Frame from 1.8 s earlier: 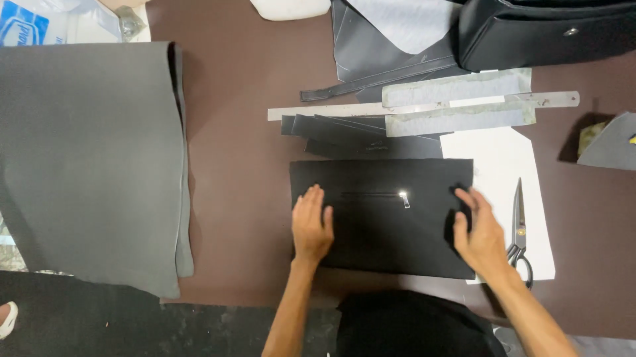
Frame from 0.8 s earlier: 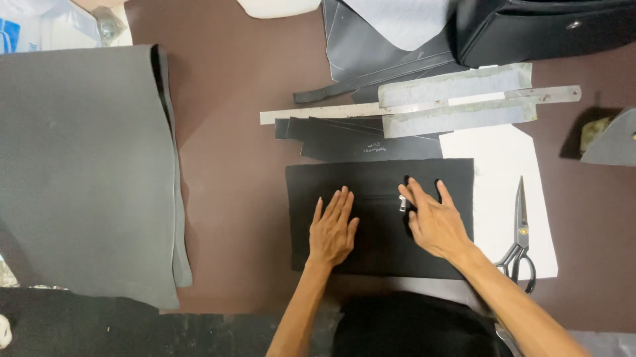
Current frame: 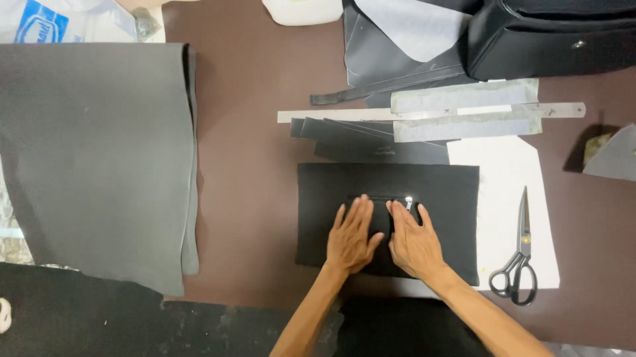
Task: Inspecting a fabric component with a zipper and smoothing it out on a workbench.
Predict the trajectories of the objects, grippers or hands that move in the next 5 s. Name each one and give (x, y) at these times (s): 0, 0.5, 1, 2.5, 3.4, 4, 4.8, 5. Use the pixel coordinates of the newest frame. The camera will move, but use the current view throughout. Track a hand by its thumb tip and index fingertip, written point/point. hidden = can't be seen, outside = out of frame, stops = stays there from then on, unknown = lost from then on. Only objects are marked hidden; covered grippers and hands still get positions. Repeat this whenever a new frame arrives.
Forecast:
black fabric panel with zipper: (388, 222) (388, 222) (388, 222) (394, 221) (386, 223) (393, 204) (273, 59) (273, 59)
left hand: (384, 232)/(374, 201) (367, 222)/(350, 193) (414, 229)/(407, 197) (322, 215)/(293, 195) (325, 244)/(287, 222) (366, 189)/(392, 121) (207, 93)/(177, 87) (290, 183)/(269, 169)
right hand: (396, 235)/(393, 201) (393, 235)/(384, 203) (419, 228)/(423, 191) (493, 240)/(502, 220) (491, 236)/(494, 218) (494, 236)/(492, 218) unknown

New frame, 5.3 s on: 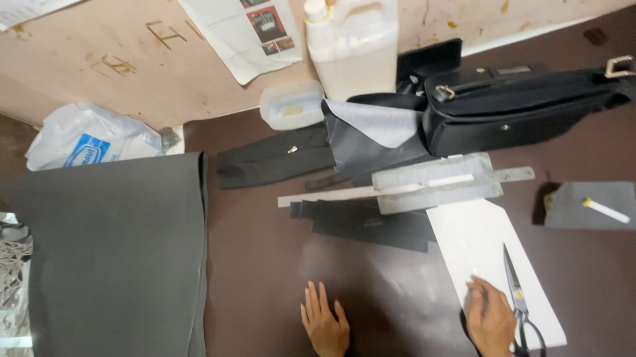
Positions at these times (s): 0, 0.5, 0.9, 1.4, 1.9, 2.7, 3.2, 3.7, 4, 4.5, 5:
black-handled scissors: (520, 305) (520, 305) (512, 292) (517, 310) (517, 310) (517, 310) (517, 310) (519, 307) (550, 300) (578, 292) (578, 292)
white paper pattern: (481, 250) (481, 250) (481, 250) (481, 250) (481, 250) (481, 250) (481, 250) (481, 250) (481, 250) (475, 254) (446, 267)
light gray fabric strip: (431, 171) (431, 171) (431, 171) (431, 171) (431, 171) (431, 171) (426, 173) (407, 204) (390, 265) (363, 322) (394, 348)
left hand: (336, 303)/(320, 284) (335, 300)/(321, 284) (356, 286)/(341, 267) (410, 228)/(391, 208) (409, 215)/(390, 199) (392, 180)/(378, 169) (388, 175)/(367, 166) (389, 202)/(349, 186) (380, 252)/(335, 231) (351, 316)/(305, 302) (381, 338)/(345, 317)
right hand: (477, 291)/(473, 278) (475, 305)/(472, 288) (522, 315)/(532, 291) (538, 324)/(550, 288) (537, 315)/(548, 286) (538, 306)/(545, 286) (538, 306)/(545, 285) (519, 304)/(539, 277) (551, 302)/(548, 281) (492, 320)/(528, 283) (482, 325)/(493, 310)

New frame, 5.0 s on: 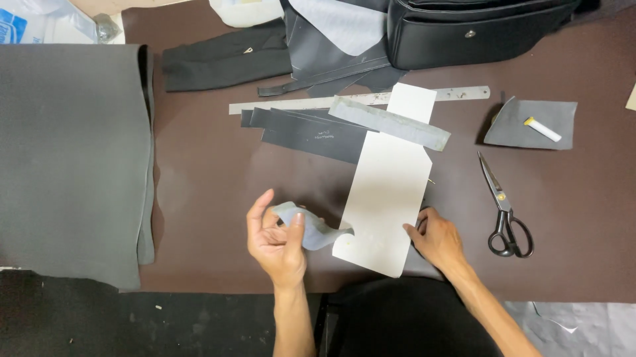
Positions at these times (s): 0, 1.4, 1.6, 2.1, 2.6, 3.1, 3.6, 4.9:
white paper pattern: (391, 181) (429, 170) stops
light gray fabric strip: (314, 231) (459, 205) (431, 206) (348, 193) (327, 191) (329, 191) (331, 191) (316, 190)
left hand: (298, 216)/(267, 196) (395, 212)/(393, 208) (364, 208)/(356, 202) (289, 198)/(283, 198) (318, 220)/(315, 197) (303, 221)/(289, 196) (287, 199)/(282, 191) (268, 199)/(262, 191)
right hand: (408, 228)/(422, 217) (499, 206)/(496, 205) (488, 205)/(495, 199) (395, 196)/(401, 187) (328, 212)/(324, 193) (340, 218)/(343, 197) (341, 217)/(343, 200) (367, 186)/(371, 174)

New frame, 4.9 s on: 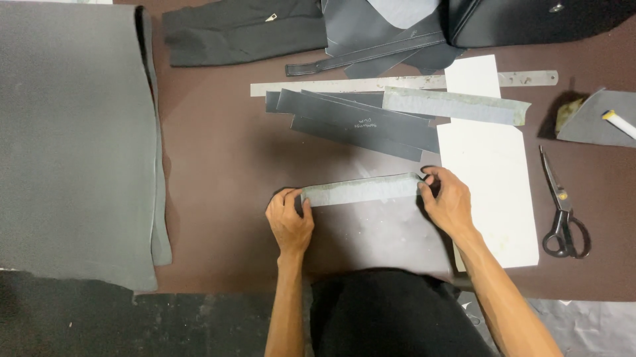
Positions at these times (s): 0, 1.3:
left hand: (309, 200)/(303, 192) (375, 210)/(367, 187)
right hand: (421, 187)/(425, 173) (394, 219)/(395, 206)

